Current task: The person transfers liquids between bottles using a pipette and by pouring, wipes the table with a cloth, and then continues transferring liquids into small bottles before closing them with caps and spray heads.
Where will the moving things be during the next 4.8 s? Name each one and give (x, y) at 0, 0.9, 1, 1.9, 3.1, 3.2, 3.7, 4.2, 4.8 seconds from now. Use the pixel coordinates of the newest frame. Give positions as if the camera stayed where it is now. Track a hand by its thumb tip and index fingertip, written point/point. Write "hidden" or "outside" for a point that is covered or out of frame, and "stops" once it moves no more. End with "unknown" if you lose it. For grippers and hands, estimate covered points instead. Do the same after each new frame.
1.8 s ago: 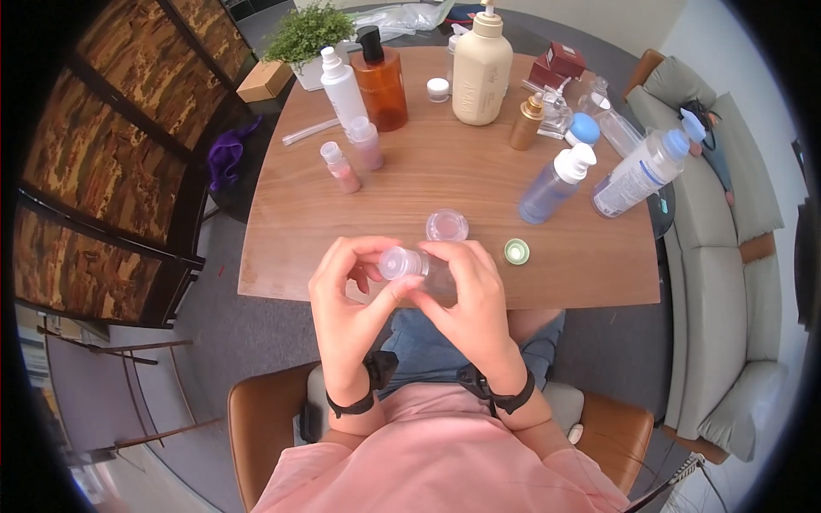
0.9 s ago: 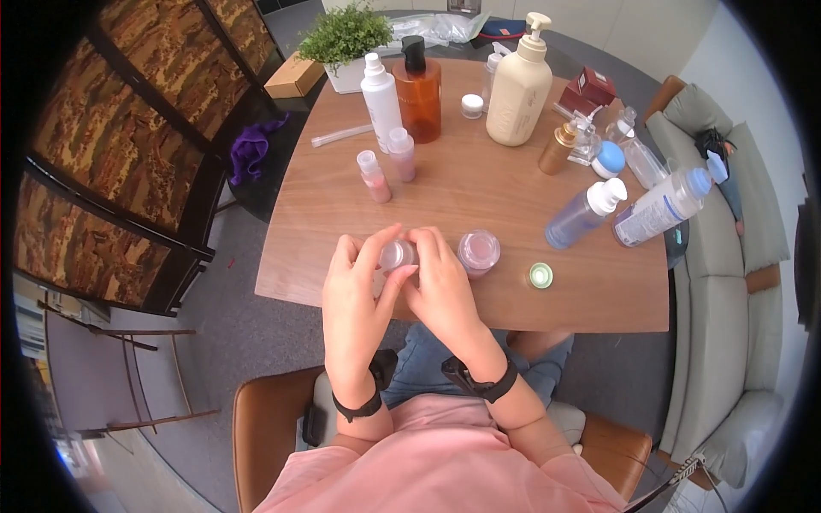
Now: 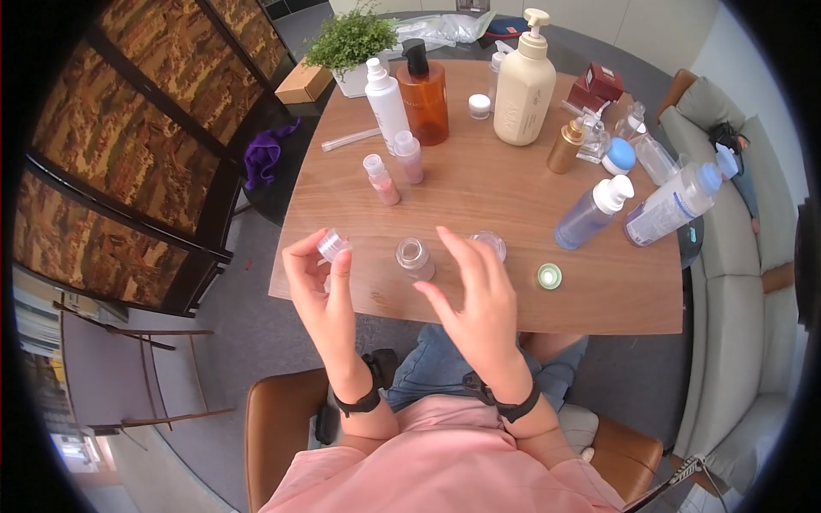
small clear bottle: (416, 259) (416, 259) (416, 259) (416, 259) (416, 259) (416, 259) (416, 259) (416, 259) (438, 260)
clear bottle cap: (332, 245) (284, 157) (281, 151) hidden (216, 178) (224, 186) (280, 198) (371, 263) hidden
clear plastic pipette: (350, 139) (350, 139) (350, 139) (343, 137) (338, 208) (341, 214) (415, 243) (415, 243) (461, 237)
wide-mouth bottle of pink liquid: (489, 248) (489, 248) (489, 248) (489, 248) (489, 248) (489, 248) (489, 248) (490, 258) (525, 233)
left hand: (345, 248)/(324, 234) (287, 146)/(286, 150) (295, 151)/(288, 145) (316, 152)/(309, 143) (265, 199)/(262, 161) (276, 203)/(278, 168) (331, 256)/(328, 175) (420, 274)/(393, 229) (464, 260)/(446, 241)
right hand: (422, 289)/(446, 226) (465, 277)/(514, 209) (465, 280)/(514, 211) (473, 283)/(514, 217) (468, 281)/(520, 210) (468, 280)/(519, 210) (468, 281)/(518, 210) (465, 282)/(499, 234) (482, 261)/(531, 210)

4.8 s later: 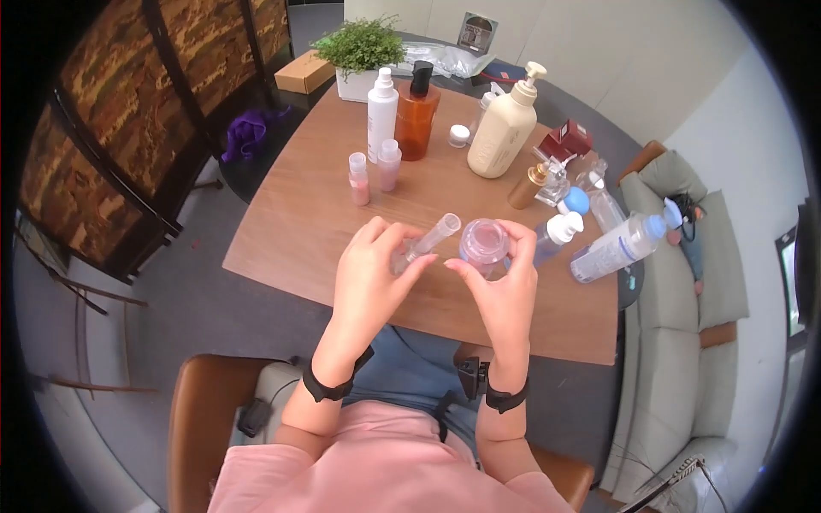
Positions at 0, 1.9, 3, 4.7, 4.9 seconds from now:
small clear bottle: (400, 259) (427, 262) stops
clear plastic pipette: (430, 239) (450, 244) stops
wide-mouth bottle of pink liquid: (485, 246) (506, 231) stops
left hand: (429, 259)/(415, 239) (446, 264)/(433, 243) stops
right hand: (444, 262)/(494, 226) (484, 251)/(503, 196) (493, 250)/(505, 196) stops

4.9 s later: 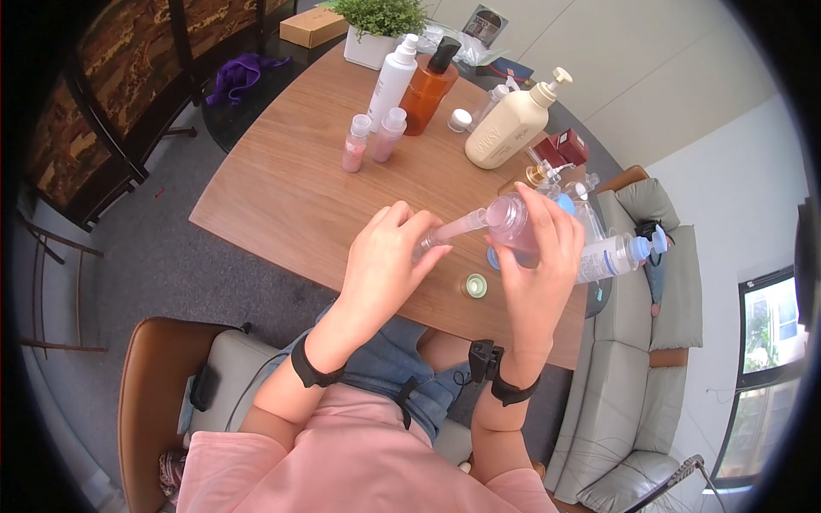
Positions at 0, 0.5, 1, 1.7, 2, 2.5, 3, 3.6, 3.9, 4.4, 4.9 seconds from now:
clear bottle cap: hidden hidden hidden hidden hidden (390, 209) (384, 195) (396, 188) (397, 184) (399, 182) (387, 204)
wide-mouth bottle of pink liquid: (514, 223) (513, 223) (513, 223) (534, 264) (537, 291) stops
left hand: (439, 251)/(430, 229) (439, 251)/(430, 229) (439, 250)/(431, 229) (440, 249)/(431, 225) (439, 249)/(430, 226) (388, 204)/(389, 156) (363, 178)/(383, 163) (385, 192)/(386, 169) (378, 175)/(396, 168) (375, 173)/(401, 166) (377, 206)/(382, 182)
right hand: (501, 240)/(522, 188) (500, 240)/(521, 189) (498, 241)/(523, 188) (505, 265)/(552, 241) (522, 284)/(556, 274) (515, 284)/(545, 277) stops

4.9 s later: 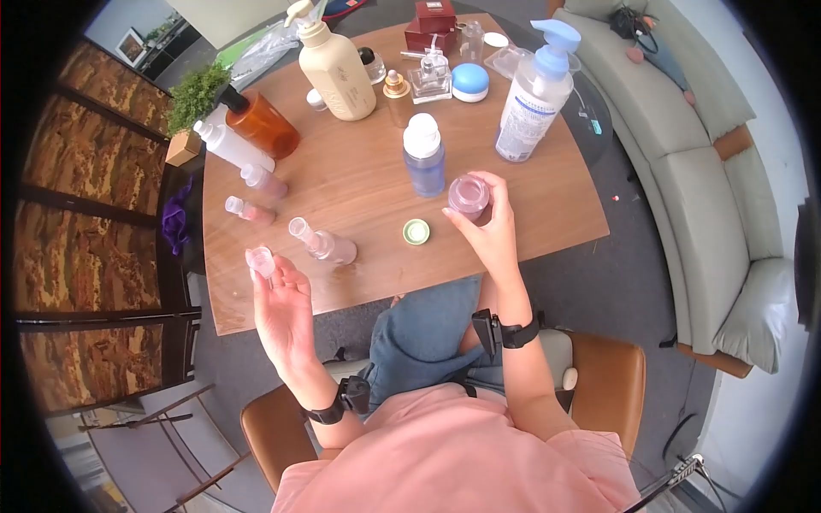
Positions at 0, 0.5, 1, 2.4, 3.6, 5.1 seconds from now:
clear bottle cap: (260, 262) (259, 251) (263, 259) (264, 255) (301, 267) (305, 265)
left hand: (248, 276)/(249, 250) (245, 263)/(253, 242) (241, 270)/(253, 242) (238, 258)/(259, 235) (303, 274)/(298, 259) (308, 273)/(300, 258)

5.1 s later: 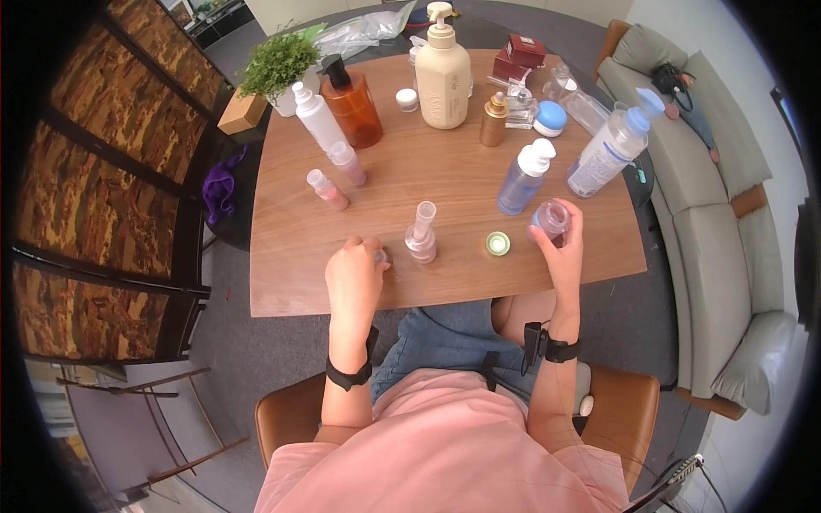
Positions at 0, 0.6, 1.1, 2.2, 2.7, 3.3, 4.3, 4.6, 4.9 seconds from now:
wide-mouth bottle of pink liquid: (550, 222) (546, 211) (550, 198) (551, 183) (550, 178) (551, 176) (550, 177) (550, 177) (558, 180)
right hand: (532, 227)/(555, 203) (529, 209)/(552, 195) (534, 196)/(554, 181) (535, 183)/(549, 165) (533, 177)/(547, 158) (532, 179)/(545, 160) (531, 181)/(545, 160) (532, 179)/(546, 159) (542, 176)/(561, 161)

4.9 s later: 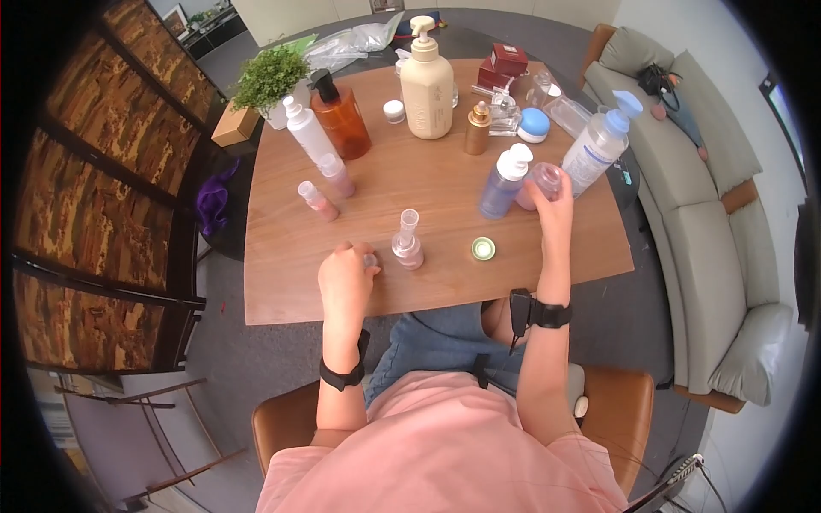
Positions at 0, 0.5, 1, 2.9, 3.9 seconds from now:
wide-mouth bottle of pink liquid: (541, 185) (551, 197) (450, 217) (440, 207) (439, 206)
right hand: (525, 181)/(544, 166) (512, 202)/(549, 159) (442, 236)/(442, 176) (439, 227)/(422, 176) (440, 223)/(419, 175)

